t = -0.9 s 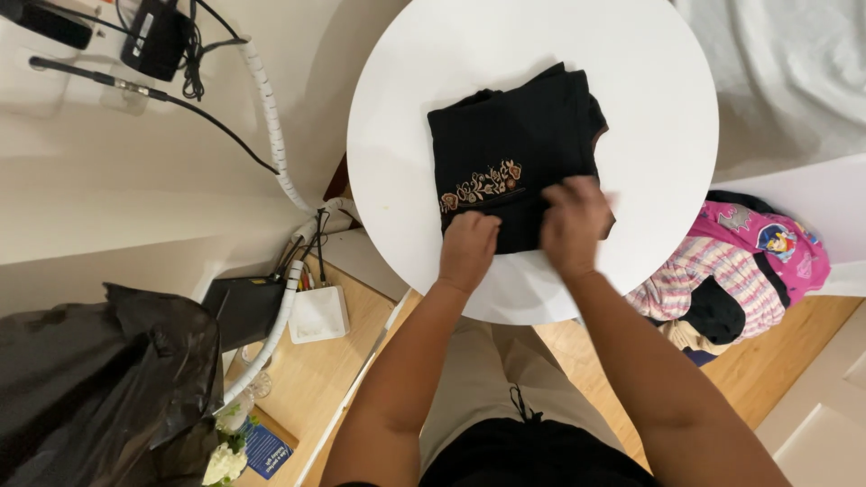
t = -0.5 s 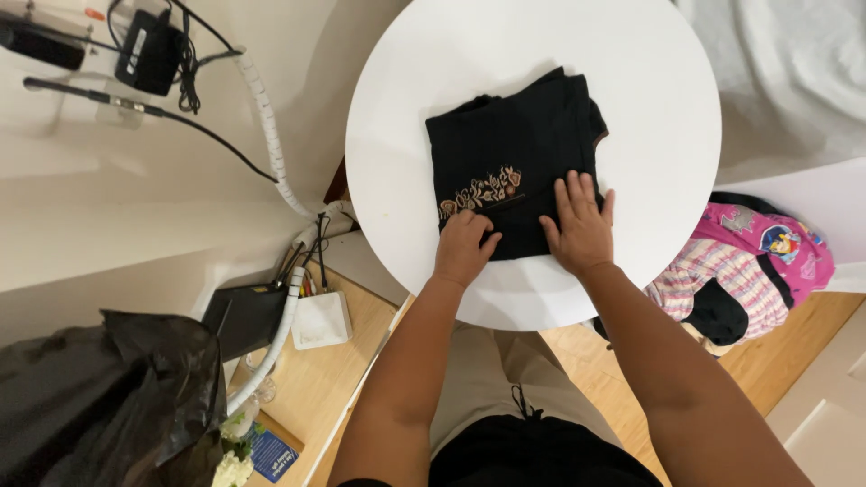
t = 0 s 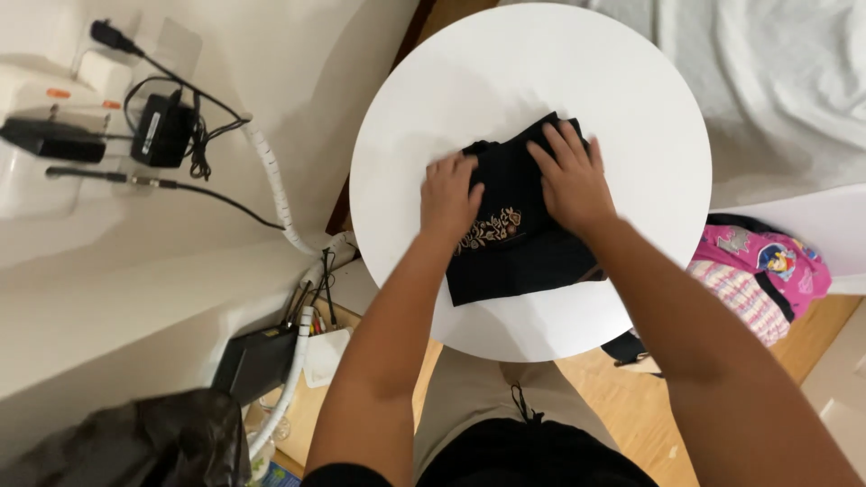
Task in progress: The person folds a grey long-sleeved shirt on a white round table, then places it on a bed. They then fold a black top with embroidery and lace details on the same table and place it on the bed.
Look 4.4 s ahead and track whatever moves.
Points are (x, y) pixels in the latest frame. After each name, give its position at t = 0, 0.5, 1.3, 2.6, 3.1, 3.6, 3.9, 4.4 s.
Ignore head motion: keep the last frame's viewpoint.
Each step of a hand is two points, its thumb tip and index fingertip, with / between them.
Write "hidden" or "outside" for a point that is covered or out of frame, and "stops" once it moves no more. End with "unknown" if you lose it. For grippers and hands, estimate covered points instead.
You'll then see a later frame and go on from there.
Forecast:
black embroidered lace-up top: (521, 216) (524, 224) (524, 252) (515, 254) (512, 257) (522, 275) (536, 295) (517, 290)
left hand: (480, 189)/(474, 161) (460, 185)/(462, 161) (481, 273)/(484, 253) (502, 259)/(462, 237) (478, 300)/(491, 269) (466, 279)/(481, 266) (468, 270)/(491, 273) (436, 277)/(447, 282)
right hand: (544, 183)/(536, 146) (553, 165)/(545, 151) (576, 251)/(570, 249) (536, 239)/(548, 198) (540, 324)/(531, 255) (593, 271)/(578, 251) (604, 240)/(587, 242) (563, 271)/(592, 261)

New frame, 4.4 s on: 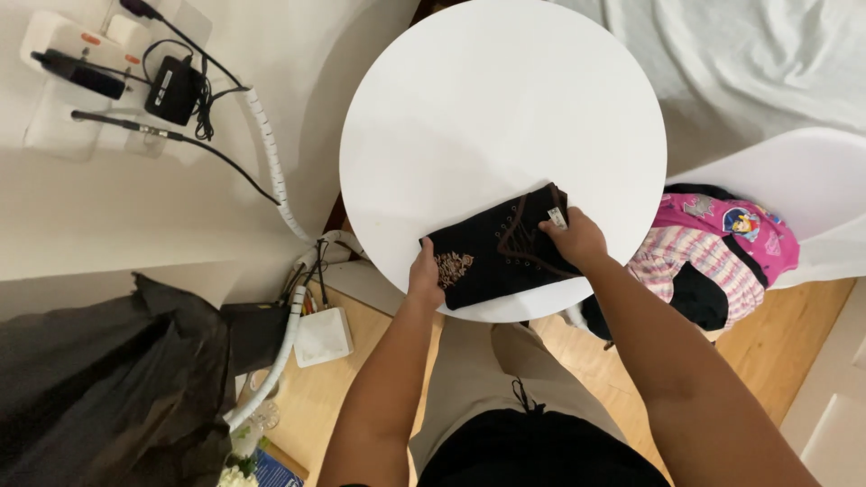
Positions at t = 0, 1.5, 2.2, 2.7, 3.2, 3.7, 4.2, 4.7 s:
black embroidered lace-up top: (499, 249) outside outside outside outside outside outside outside
left hand: (425, 237)/(437, 248) outside/(582, 467) outside outside outside outside outside outside
right hand: (540, 228)/(567, 221) outside outside outside outside outside outside outside

